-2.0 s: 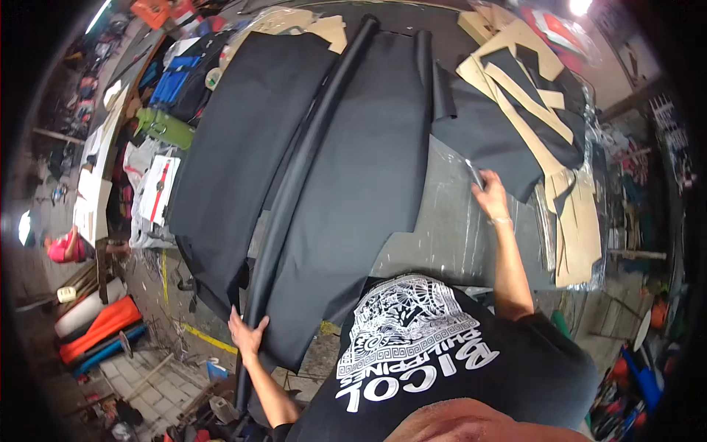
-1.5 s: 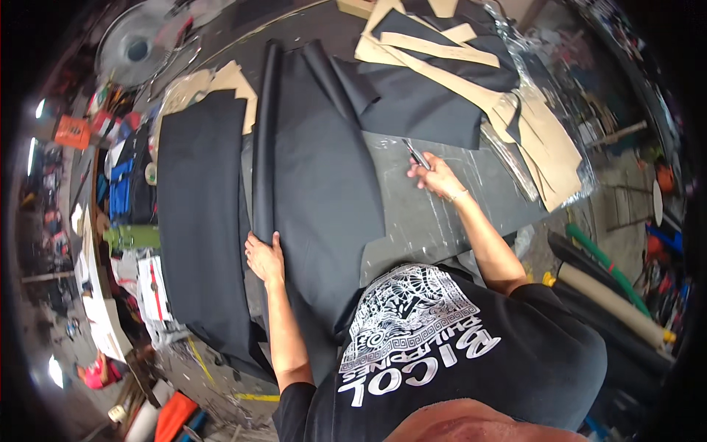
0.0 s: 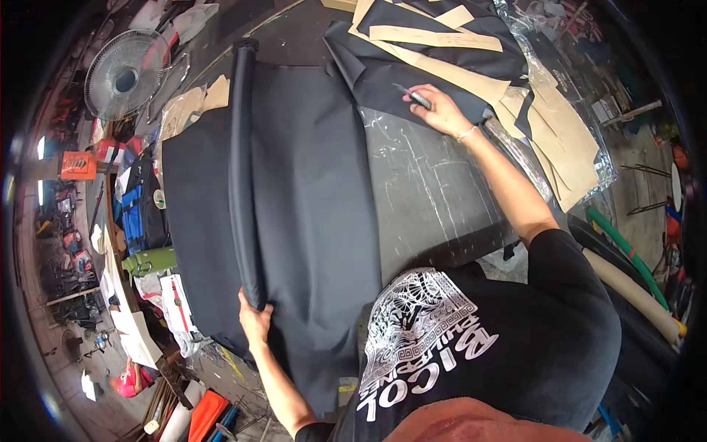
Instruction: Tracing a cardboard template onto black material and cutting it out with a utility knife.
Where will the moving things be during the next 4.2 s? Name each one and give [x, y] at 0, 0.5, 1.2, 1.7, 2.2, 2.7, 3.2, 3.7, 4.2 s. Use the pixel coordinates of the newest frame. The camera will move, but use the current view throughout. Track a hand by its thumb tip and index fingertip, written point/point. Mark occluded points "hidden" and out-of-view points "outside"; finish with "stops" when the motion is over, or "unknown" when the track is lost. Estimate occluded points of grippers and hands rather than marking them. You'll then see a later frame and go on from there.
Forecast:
utility knife: [416, 97] [421, 96] [473, 260] [457, 221] [453, 219] [456, 248] [478, 233] [500, 225] [502, 132]
roll of black material: [293, 199] [365, 326] [347, 221] [386, 166] [376, 189] [378, 224] [367, 218] [378, 214] [353, 211]
left hand: [271, 307]/[246, 287] [214, 339]/[197, 310] [292, 125]/[276, 82] [339, 225]/[312, 216] [318, 250]/[341, 231] [275, 244]/[285, 228] [300, 262]/[292, 265] [309, 265]/[296, 273] [289, 279]/[284, 285]
right hand: [416, 109]/[408, 98] [434, 130]/[417, 85] [466, 281]/[475, 258] [440, 239]/[454, 219] [447, 226]/[434, 234] [476, 210]/[445, 230] [455, 244]/[483, 234] [479, 226]/[503, 222] [492, 132]/[496, 128]

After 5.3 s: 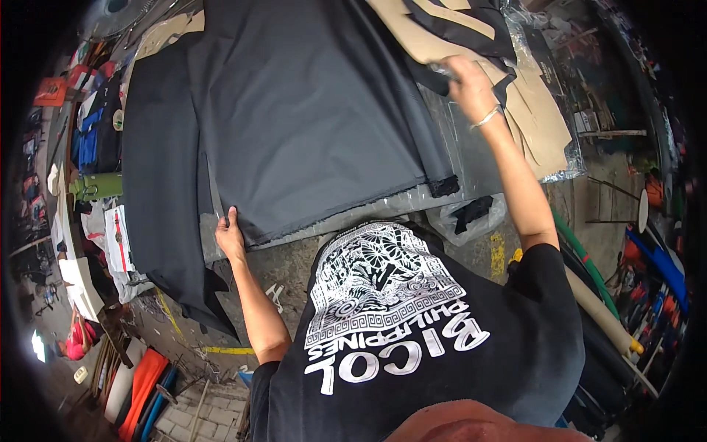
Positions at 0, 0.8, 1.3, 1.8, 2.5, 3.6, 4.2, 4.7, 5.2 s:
utility knife: [444, 71] [395, 177] [377, 182] [382, 176] [413, 160] [464, 139] [463, 102] [252, 145] [287, 130]
roll of black material: [315, 116] [246, 211] [246, 211] [246, 211] [246, 211] [406, 161] [416, 97] [342, 106] [342, 106]
rectangular cardboard template: [425, 39] [338, 149] [329, 156] [332, 158] [316, 168] [320, 176] [330, 183] [337, 178] [338, 185]
left hand: [233, 207]/[233, 219] [269, 211]/[234, 200] [331, 192]/[325, 175] [358, 207]/[340, 178] [259, 215]/[256, 214] [246, 222]/[234, 212] [256, 204]/[248, 188] [283, 195]/[250, 155] [291, 193]/[255, 152]
right hand: [457, 80]/[449, 63] [408, 173]/[388, 167] [398, 176]/[372, 171] [400, 175]/[374, 171] [427, 158]/[407, 148] [445, 155]/[462, 130] [448, 113]/[461, 96] [263, 140]/[252, 133] [261, 142]/[254, 141]

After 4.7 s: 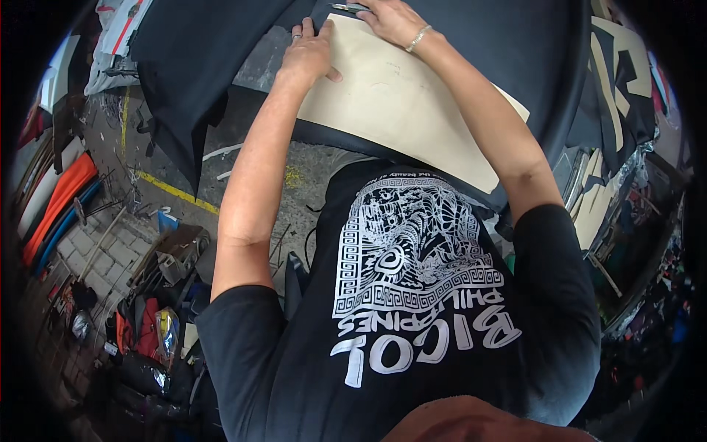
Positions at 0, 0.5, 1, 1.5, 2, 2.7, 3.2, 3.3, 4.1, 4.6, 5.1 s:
utility knife: [349, 9] [397, 21] [442, 39] [481, 59] [533, 106] [500, 162] [510, 118] [505, 120] [495, 114] [513, 95] [477, 60]
roll of black material: [519, 55] [519, 55] [519, 55] [519, 55] [519, 55] [530, 115] [513, 81] stops
rectangular cardboard template: [403, 97] [405, 105] [417, 109] [402, 100] [403, 87] [391, 77] [363, 52] [355, 47] [354, 46] [355, 37] [358, 31]
rectangular black cut piece: hidden hidden hidden hidden hidden [387, 132] [363, 108] [359, 101] [367, 100] [372, 92] [378, 106]
left hand: [336, 77]/[331, 18] [351, 80]/[341, 19] [352, 82]/[333, 25] [318, 77]/[302, 31] [321, 56]/[308, 10] [301, 76]/[255, 54] [267, 58]/[250, 60] [264, 55]/[249, 56] [266, 59]/[256, 54] [256, 56]/[245, 49] [259, 40]/[258, 39]
right hand: [366, 13]/outside [363, 12]/[353, 6] [378, 12]/[372, 12] [492, 69]/[488, 59] [544, 116]/[542, 105] [500, 169]/[506, 158] [507, 122]/[512, 115] [503, 126]/[511, 118] [495, 118]/[501, 109] [500, 102]/[512, 108] [465, 69]/[466, 53]

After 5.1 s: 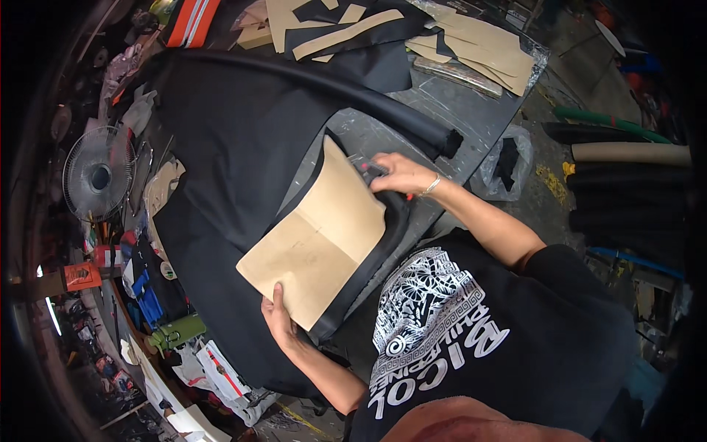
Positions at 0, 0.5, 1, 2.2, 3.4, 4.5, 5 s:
utility knife: [376, 170] [378, 234] [470, 118] [489, 149] [389, 52] [464, 48] [494, 24]
roll of black material: [265, 116] [265, 116] [265, 116] [300, 161] [324, 186] [332, 182] [330, 175]
rectangular cardboard template: [315, 238] [308, 170] [283, 55] hidden hidden hidden hidden
rectangular black cut piece: [370, 260] [367, 163] [352, 93] hidden hidden hidden hidden
black material offcut: [370, 66] [370, 66] [370, 66] [370, 66] [366, 65] [390, 51] [390, 51]
left hand: [282, 285]/[282, 281] [346, 203]/[341, 191] [292, 78]/[297, 80] [265, 272]/[254, 283] [289, 285]/[286, 295] [302, 303]/[303, 312] [305, 301]/[305, 311]
right hand: [375, 189]/[368, 173] [391, 247]/[380, 234] [470, 122]/[468, 127] [487, 169]/[481, 142] [384, 57]/[388, 60] [475, 52]/[471, 44] [486, 27]/[492, 29]

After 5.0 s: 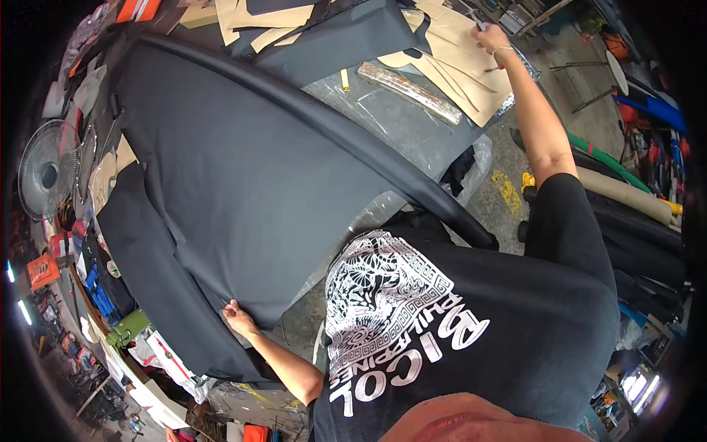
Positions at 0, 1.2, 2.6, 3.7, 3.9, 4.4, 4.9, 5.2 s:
utility knife: [482, 27] hidden [366, 193] [386, 136] [384, 141] [411, 138] [412, 116] [235, 210]
roll of black material: [265, 166] [265, 166] [286, 235] [293, 259] [293, 254] [282, 257] [263, 261] [221, 227]
U-shaped cardboard template: hidden hidden [242, 192] [214, 251] [217, 246] [260, 197] [269, 200] [268, 201]
left hand: [234, 298]/[235, 305] [233, 298]/[235, 304] [245, 283]/[252, 277] [234, 277]/[226, 289] [231, 275]/[213, 292] [236, 275]/[219, 283] [240, 272]/[216, 261] [241, 250]/[218, 254]
right hand: [471, 28]/[477, 31] outside [357, 165]/[335, 189] [375, 157]/[383, 133] [375, 161]/[381, 121] [398, 161]/[412, 125] [399, 125]/[408, 107] [249, 213]/[238, 198]

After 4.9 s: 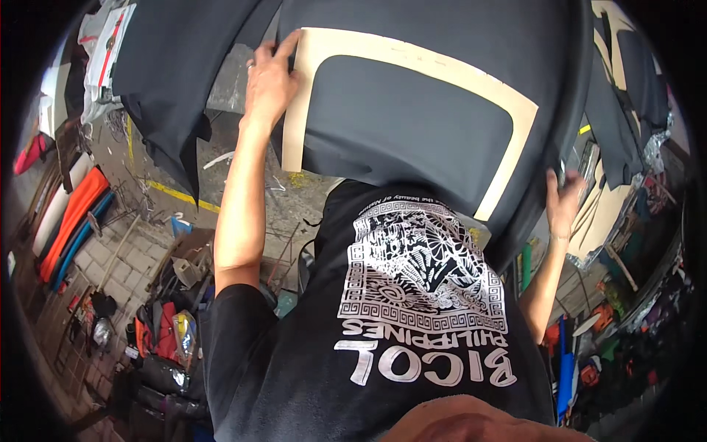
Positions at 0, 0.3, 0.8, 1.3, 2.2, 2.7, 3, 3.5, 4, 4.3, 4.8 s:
utility knife: [561, 177] [388, 23] hidden hidden [584, 135] [536, 40] [537, 56] [537, 80] [536, 100] [518, 137] [529, 169]
roll of black material: [420, 110] [471, 35] [471, 35] [471, 35] [554, 107] [548, 135] stops
U-shaped cardboard template: [418, 59] [411, 55] [428, 71] [434, 68] [421, 62] [393, 18] [389, 19] [384, 20] [391, 25] [378, 29] [388, 17]
wide black cut panel: hidden hidden hidden hidden hidden [389, 94] [387, 92] [382, 96] [391, 99] [388, 112] [423, 98]
left hand: [295, 69]/[290, 31] [324, 53]/[295, 29] [340, 59]/[309, 36] [332, 56]/[306, 32] [304, 55]/[276, 52] [284, 28]/[256, 27] [284, 27]/[254, 26] [272, 30]/[247, 30] [290, 40]/[266, 36] [278, 61]/[260, 61] [274, 57]/[264, 55]
right hand: [551, 168]/[566, 169] [399, 41]/[405, 20] [337, 15]/[340, 9] [458, 46]/[463, 40] [557, 143]/[579, 145] [541, 47]/[547, 46] [532, 36]/[538, 35] [527, 35]/[530, 31] [524, 62]/[529, 66] [515, 141]/[523, 143] [523, 170]/[525, 175]

